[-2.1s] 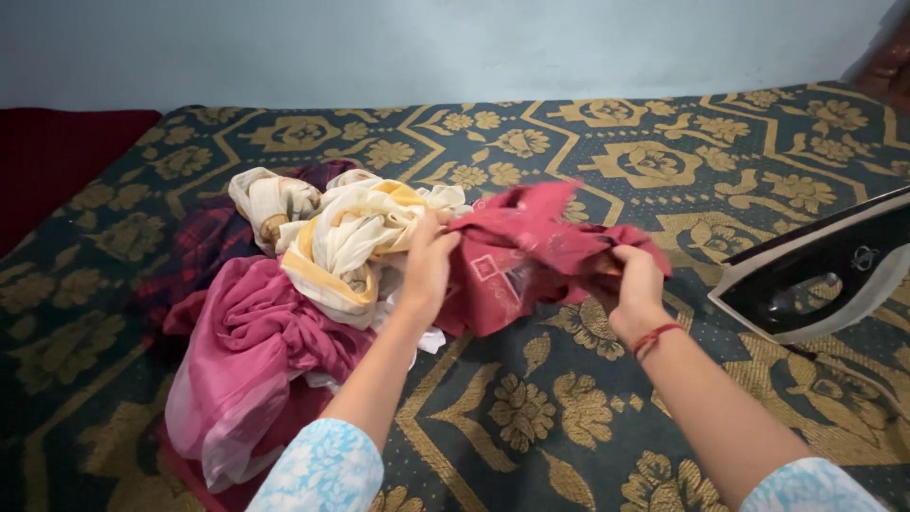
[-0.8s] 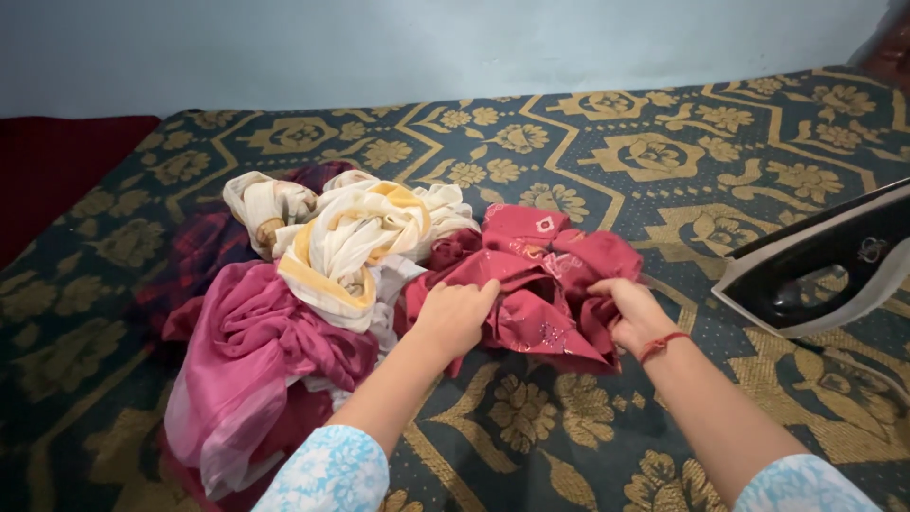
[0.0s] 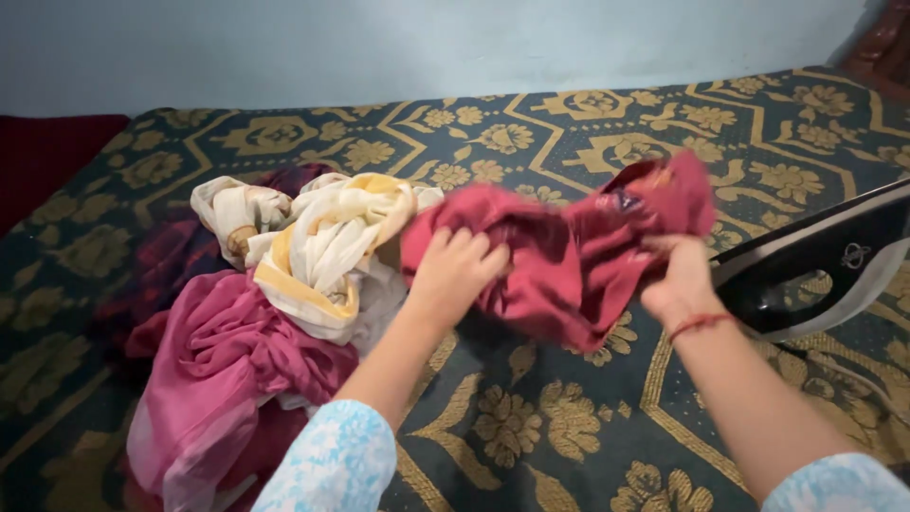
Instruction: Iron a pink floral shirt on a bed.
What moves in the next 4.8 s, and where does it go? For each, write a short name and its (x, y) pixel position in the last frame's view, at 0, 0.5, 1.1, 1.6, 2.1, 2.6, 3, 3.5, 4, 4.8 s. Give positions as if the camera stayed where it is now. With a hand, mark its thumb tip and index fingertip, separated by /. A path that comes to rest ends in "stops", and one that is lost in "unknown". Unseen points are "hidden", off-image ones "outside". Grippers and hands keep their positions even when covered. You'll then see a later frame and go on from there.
pink floral shirt: (566, 259) (541, 291) (548, 294) (536, 248) (536, 281) (529, 295) (530, 293) (534, 298) stops
left hand: (490, 267)/(497, 255) (444, 355)/(471, 292) (477, 298)/(422, 278) (408, 221)/(391, 194) (410, 276)/(398, 245) (410, 259)/(411, 271) (426, 260)/(422, 253) (459, 278)/(450, 230) (453, 285)/(439, 257) (436, 275)/(425, 257)
right hand: (648, 237)/(642, 223) (652, 241)/(628, 239) (628, 287)/(636, 264) (670, 261)/(682, 242) (644, 282)/(661, 258) (633, 290)/(640, 269) (638, 281)/(651, 267) (622, 281)/(654, 268) (588, 261)/(623, 261) (638, 266)/(656, 267)

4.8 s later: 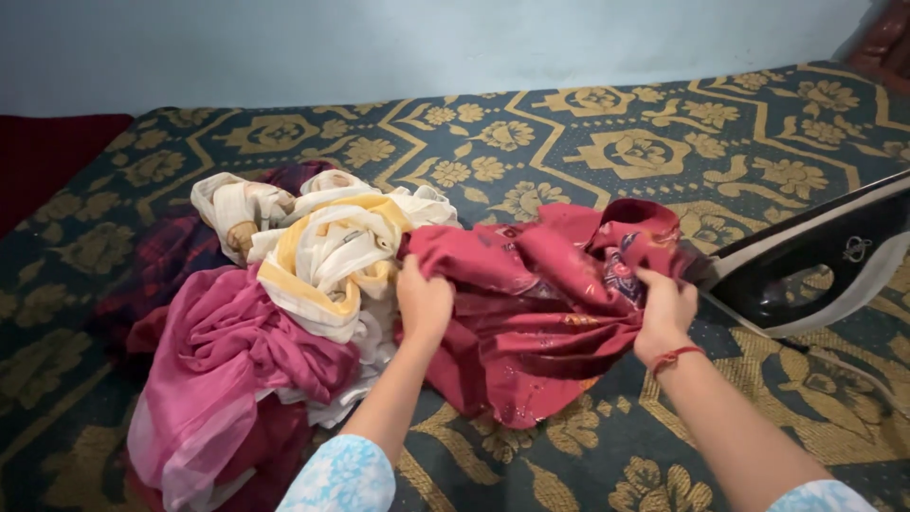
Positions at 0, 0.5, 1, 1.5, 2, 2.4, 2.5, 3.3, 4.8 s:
pink floral shirt: (537, 306) (542, 299) (533, 306) (551, 276) (537, 259) (521, 255) (513, 254) (504, 267) (517, 276)
left hand: (440, 279)/(429, 261) (455, 225)/(484, 221) (438, 277)/(445, 272) (486, 271)/(476, 250) (488, 257)/(459, 276) (479, 265)/(472, 253) (470, 256)/(453, 236) (450, 238)/(462, 238) (405, 233)/(415, 221)
right hand: (640, 270)/(658, 271) (616, 264)/(609, 254) (614, 290)/(613, 291) (608, 277)/(599, 260) (569, 287)/(553, 287) (547, 284)/(539, 289) (574, 279)/(564, 278) (573, 290)/(568, 285) (674, 224)/(646, 227)

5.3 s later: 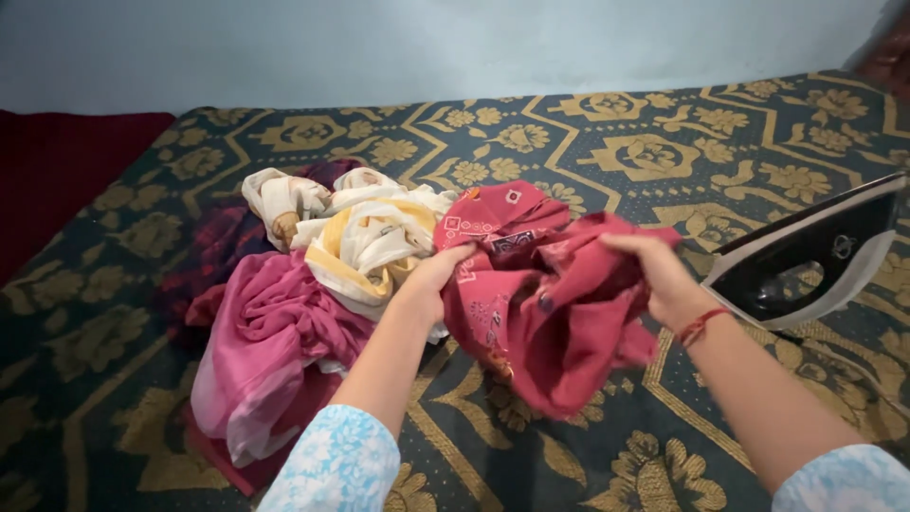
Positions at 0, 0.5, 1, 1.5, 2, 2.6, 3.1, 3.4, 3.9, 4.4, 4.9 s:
pink floral shirt: (547, 292) (544, 305) (552, 307) (558, 318) (567, 329) (560, 321) (573, 314) (579, 305) (576, 322) (586, 66) (549, 241)
left hand: (473, 246)/(482, 248) (469, 219)/(484, 223) (482, 227)/(506, 244) (467, 229)/(489, 241) (465, 209)/(500, 215) (417, 225)/(426, 228) (422, 229)/(411, 223) (467, 221)/(460, 235) (442, 312)/(430, 316) (464, 42)/outside (451, 280)/(460, 267)
right hand: (599, 244)/(590, 249) (627, 209)/(617, 216) (625, 225)/(613, 221) (624, 294)/(647, 280) (569, 259)/(573, 275) (655, 211)/(660, 225) (639, 261)/(632, 251) (670, 240)/(662, 228) (673, 324)/(671, 316) (728, 30)/outside (657, 275)/(630, 266)

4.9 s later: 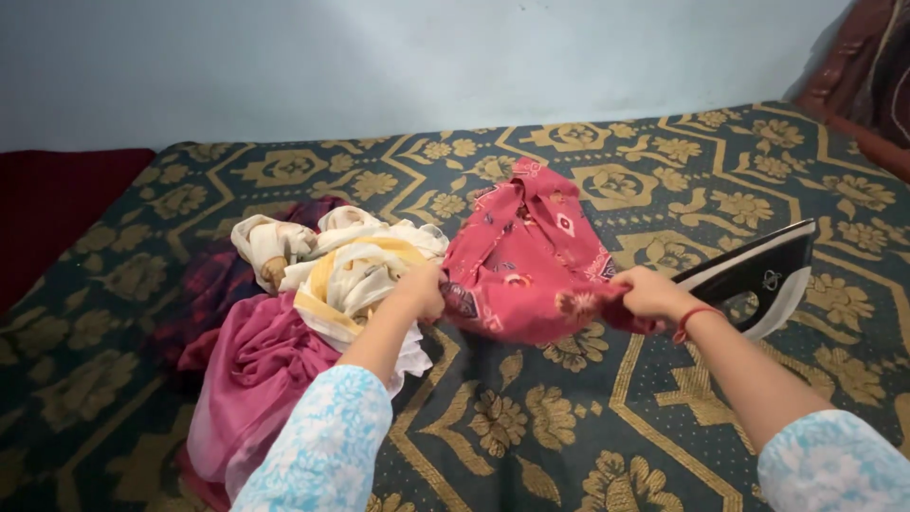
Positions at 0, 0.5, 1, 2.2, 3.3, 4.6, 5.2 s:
pink floral shirt: (529, 263) (529, 235) (521, 236) (532, 270) (541, 286) (537, 288) (537, 292)
left hand: (434, 303)/(443, 290) (456, 255)/(459, 258) (443, 301)/(439, 270) (407, 292)/(402, 288) (437, 320)/(441, 329) (394, 315)/(392, 318) (446, 314)/(444, 290)
right hand: (633, 294)/(607, 286) (605, 244)/(594, 241) (638, 285)/(618, 272) (667, 294)/(651, 272) (656, 345)/(676, 332) (672, 335)/(673, 333) (580, 324)/(587, 299)

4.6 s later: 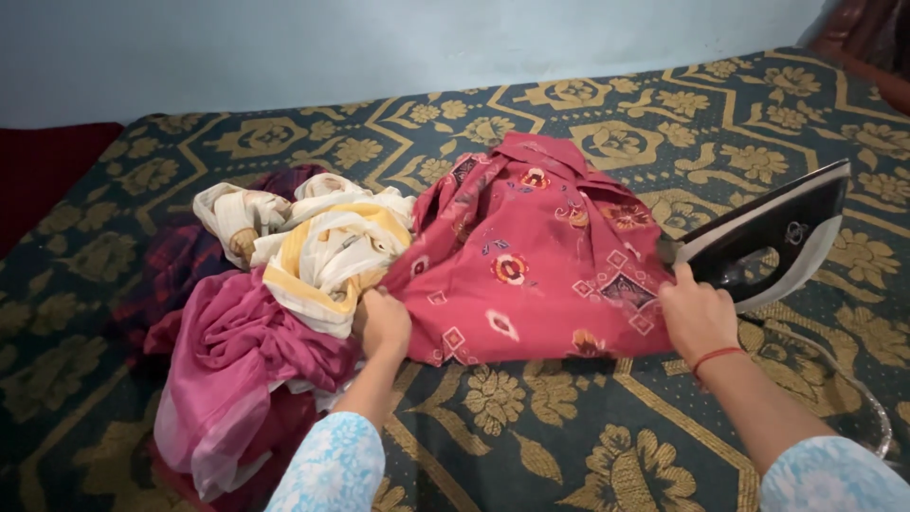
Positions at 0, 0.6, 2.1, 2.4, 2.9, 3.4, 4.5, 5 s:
pink floral shirt: (533, 259) (533, 263) (538, 260) (537, 245) (544, 299) (547, 303) stops
left hand: (388, 291)/(386, 295) (441, 288)/(438, 264) (505, 358)/(491, 300) (479, 331)/(490, 316) (504, 374)/(496, 372) (487, 309)/(486, 276) (494, 263)/(494, 231) (491, 259)/(476, 227)
right hand: (671, 301)/(672, 299) (577, 294)/(585, 268) (564, 366)/(560, 310) (597, 329)/(579, 321) (592, 377)/(585, 378) (579, 311)/(571, 280) (583, 326)/(571, 258) (583, 328)/(570, 259)

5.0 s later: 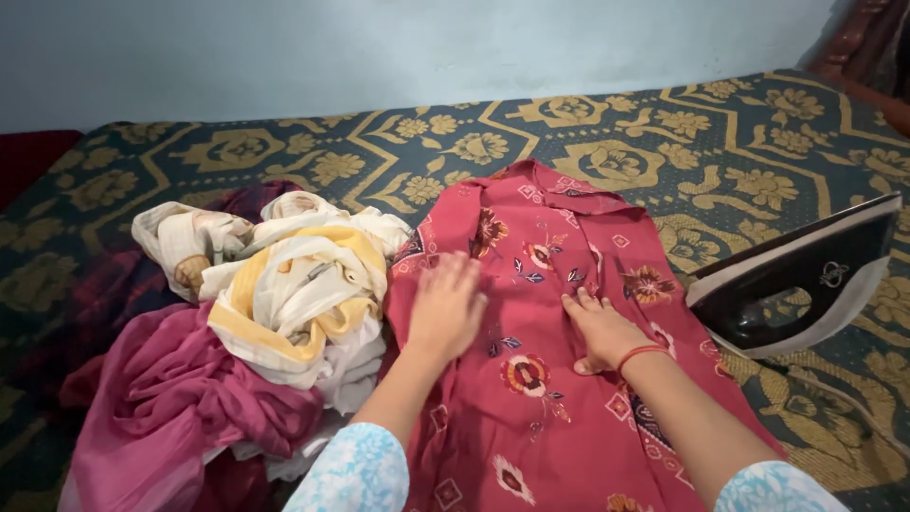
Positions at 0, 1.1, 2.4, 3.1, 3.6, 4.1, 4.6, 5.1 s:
pile of cream, yellow and magenta clothes: (250, 327) (250, 327) (232, 325) (202, 319) (168, 326) (178, 316) stops
left hand: (478, 296)/(462, 258) (427, 330)/(387, 296) (362, 322)/(374, 301) (302, 311)/(312, 284) (332, 316)/(324, 305) (332, 284)/(322, 266) (404, 267)/(390, 254) (391, 269)/(381, 276)
right hand: (581, 374)/(566, 295) (579, 360)/(564, 317) (579, 363)/(564, 320) (585, 367)/(570, 316) stops

